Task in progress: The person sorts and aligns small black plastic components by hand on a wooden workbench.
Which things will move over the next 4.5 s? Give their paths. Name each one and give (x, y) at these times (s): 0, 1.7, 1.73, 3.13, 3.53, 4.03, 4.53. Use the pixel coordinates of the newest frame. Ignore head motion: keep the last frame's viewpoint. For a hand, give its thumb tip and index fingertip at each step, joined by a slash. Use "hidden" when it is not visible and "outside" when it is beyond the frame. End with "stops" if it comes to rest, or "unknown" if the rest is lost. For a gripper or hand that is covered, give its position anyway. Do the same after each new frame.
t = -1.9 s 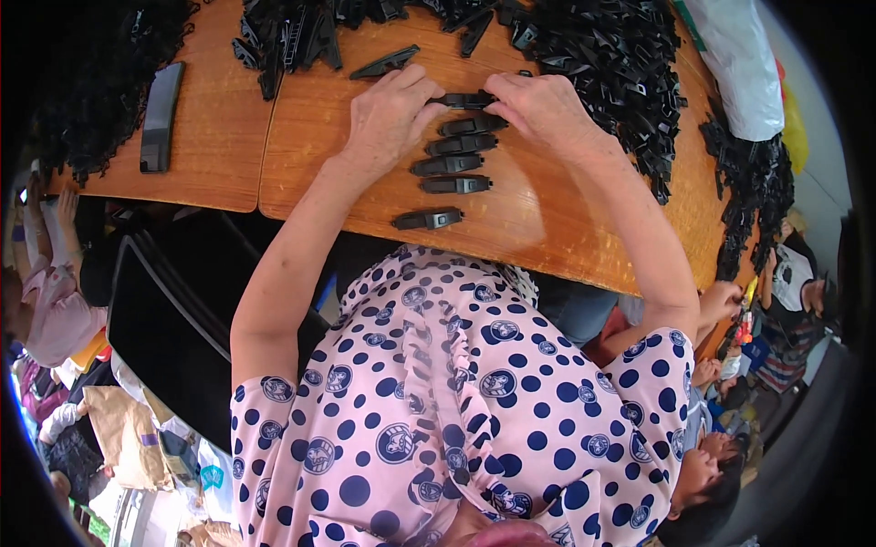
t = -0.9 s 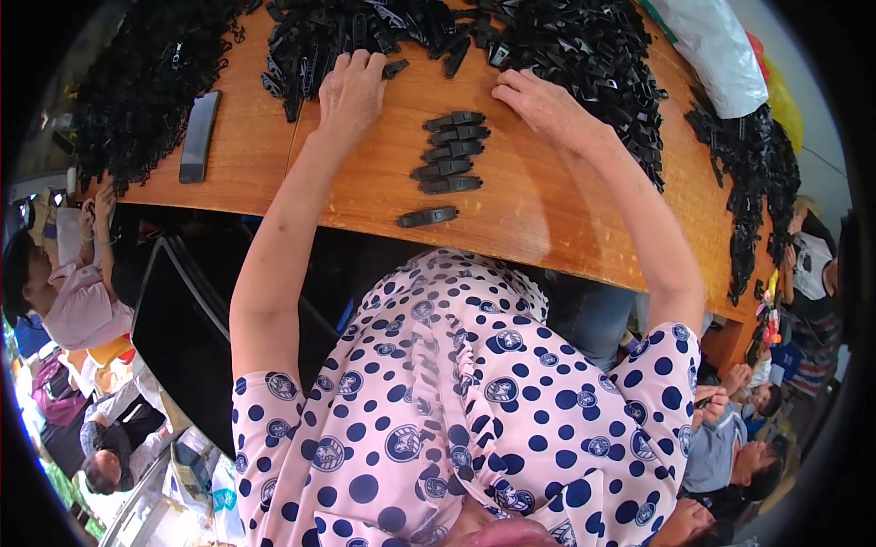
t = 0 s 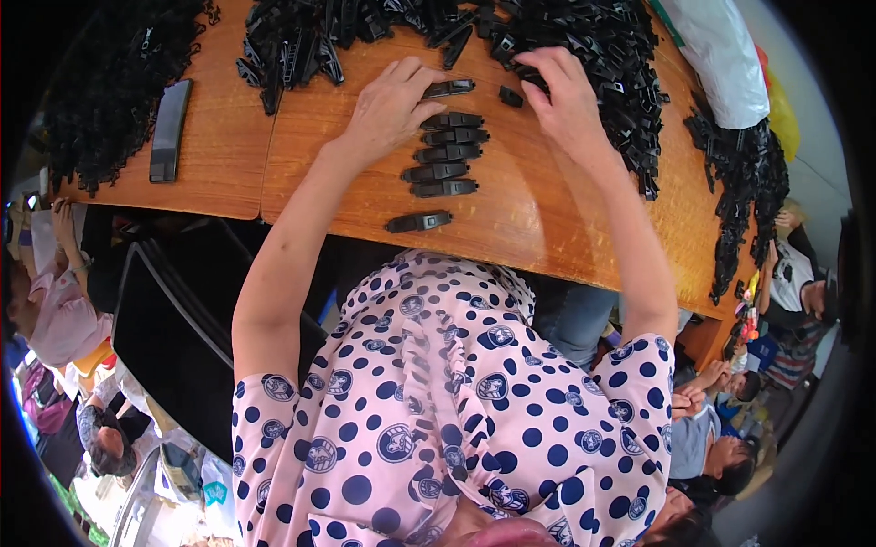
long black plastic clip: (445, 89) (464, 102) (464, 103) hidden hidden hidden hidden
heap of long black plastic clips: (294, 45) (294, 45) (294, 45) (294, 45) (294, 45) (295, 3) (238, 52)
left hand: (439, 99)/(440, 78) (448, 112)/(443, 99) (447, 112)/(443, 99) (294, 289)/(274, 281) (283, 173)/(239, 153) (317, 87)/(279, 62) (255, 91)/(245, 87)
right hand: (525, 88)/(515, 65) (499, 111)/(504, 94) (499, 116)/(503, 99) (296, 273)/(252, 267) (349, 116)/(324, 77) (349, 30)/outside (311, 85)/(300, 48)

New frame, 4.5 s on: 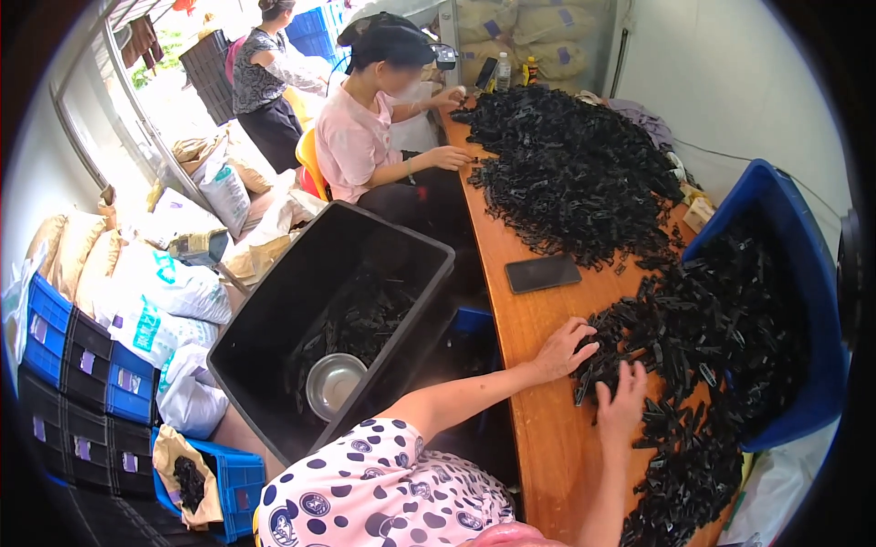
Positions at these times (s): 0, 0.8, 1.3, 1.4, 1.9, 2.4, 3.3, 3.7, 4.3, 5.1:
heap of long black plastic clips: (630, 342) (617, 375) (628, 381) (626, 384) (628, 400) (617, 399) stops
heap of small black plastic caps: (684, 472) (684, 472) (691, 495) (687, 495) (671, 504) (654, 506) stops
long black plastic clip: hidden hidden (552, 400) (552, 400) (552, 400) (552, 400) (566, 473) (562, 471) (561, 479) (562, 479)
left hand: (595, 347)/(592, 333) (600, 368)/(601, 348) (596, 364)/(603, 336) (594, 371)/(603, 341) (616, 389)/(625, 364) (555, 410)/(572, 411) (560, 472)/(574, 466) (547, 463)/(562, 458) (548, 468)/(559, 464) (542, 473)/(553, 467)
right hand: (604, 382)/(625, 364) (647, 361)/(648, 345) (683, 414)/(699, 413) (671, 435)/(685, 431) (652, 484)/(657, 474) (610, 499)/(621, 495) (580, 498)/(589, 493) (576, 515)/(594, 503) (562, 503)/(572, 496) (564, 503)/(580, 491)

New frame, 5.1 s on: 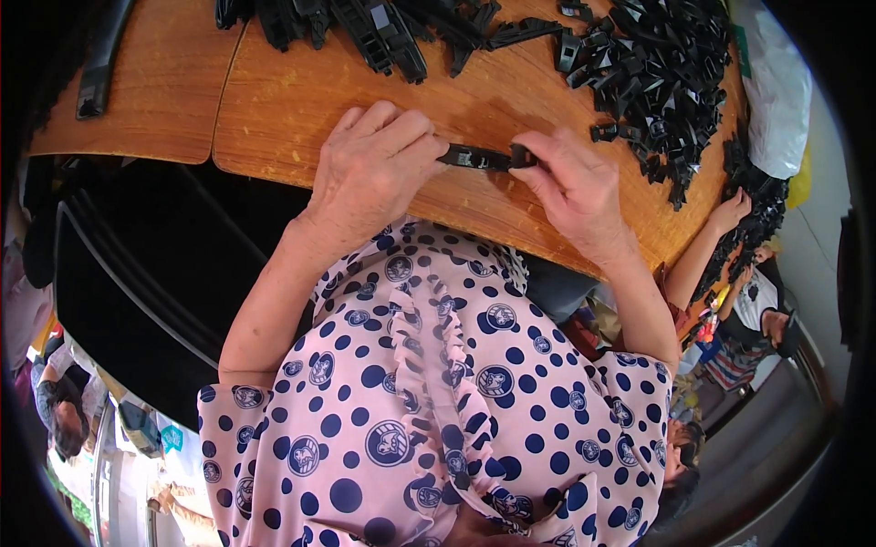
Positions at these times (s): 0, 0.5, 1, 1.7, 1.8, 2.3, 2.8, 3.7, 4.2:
long black plastic clip: (469, 157) (472, 162) (475, 169) (504, 181) stops
small black plastic cap: (521, 156) (510, 173) hidden hidden hidden hidden hidden hidden hidden
long black plastic clip: hidden hidden hidden (446, 69) (483, 87) (562, 115) (519, 143) (488, 137) (508, 161)
small black plastic cap: hidden hidden hidden (548, 121) (548, 118) (558, 127) (564, 137) (481, 121) hidden
long black plastic clip: hidden hidden hidden hidden hidden (401, 62) (401, 62) (401, 62) (453, 58)
left hand: (433, 165)/(435, 146) (433, 172)/(437, 155) (429, 163)/(428, 146) (359, 65)/(386, 38) (400, 81)/(412, 18) (501, 116)/(530, 37) (448, 129)/(467, 101) (433, 127)/(438, 112) (422, 58)/(435, 39)
right hand: (514, 175)/(520, 145) (515, 191)/(522, 167) (558, 153)/(549, 124) (560, 131)/(549, 111) (558, 124)/(550, 109) (558, 138)/(569, 126) (564, 150)/(576, 133) (480, 136)/(493, 122) (588, 55)/(578, 37)

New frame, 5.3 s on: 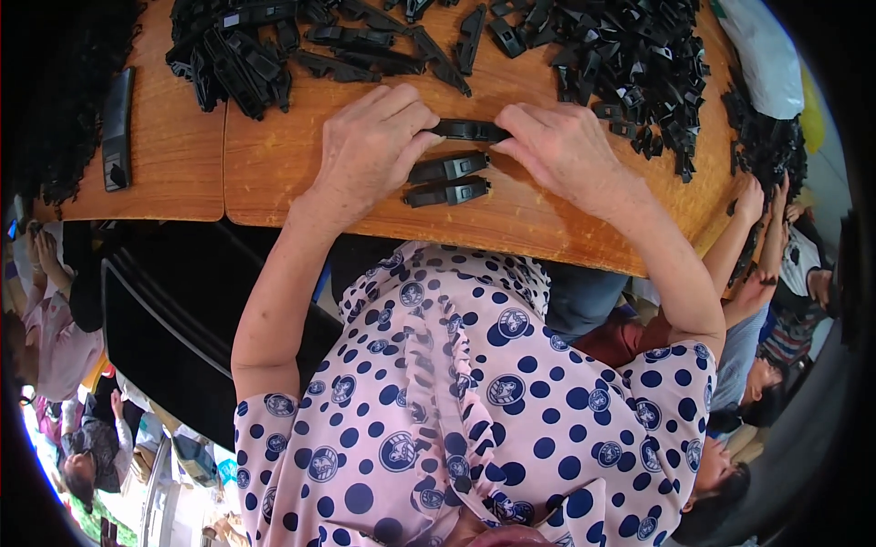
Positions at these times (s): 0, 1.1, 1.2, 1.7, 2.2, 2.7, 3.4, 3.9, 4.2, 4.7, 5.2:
long black plastic clip: (463, 130) (464, 157) stops
long black plastic clip: (441, 60) (471, 82) (467, 87) (470, 106) (475, 109) (473, 124) stops
small black plastic cap: hidden (486, 129) (484, 132) (512, 106) (488, 106) hidden hidden hidden hidden hidden hidden
long black plastic clip: (469, 38) (469, 38) (469, 38) (469, 38) (469, 38) (479, 43) (466, 67) (469, 92) (476, 94) (467, 90) (464, 90)
small black plastic cap: hidden hidden hidden hidden hidden hidden (531, 89) (504, 90) (516, 97) (489, 88) hidden
long black plastic clip: hidden (360, 31) (360, 31) (360, 31) (360, 31) (360, 31) (360, 31) (360, 31) (360, 31) (360, 31) (412, 35)
left hand: (432, 138)/(427, 124) (454, 54)/(453, 30) (451, 66)/(451, 46) (442, 109)/(439, 91) (445, 114)/(445, 97) (457, 32)/(481, 20) (449, 67)/(447, 42) (442, 96)/(440, 78) (444, 101)/(442, 84) (446, 103)/(442, 86) (392, 43)/(408, 21)
right hand: (496, 148)/(502, 129) (486, 129)/(483, 106) (489, 138)/(487, 116) (505, 118)/(517, 98) (481, 121)/(500, 102) (560, 83)/(557, 70) (524, 97)/(532, 76) (504, 103)/(520, 85) (511, 111)/(528, 93) (481, 104)/(495, 81) (536, 40)/(530, 18)

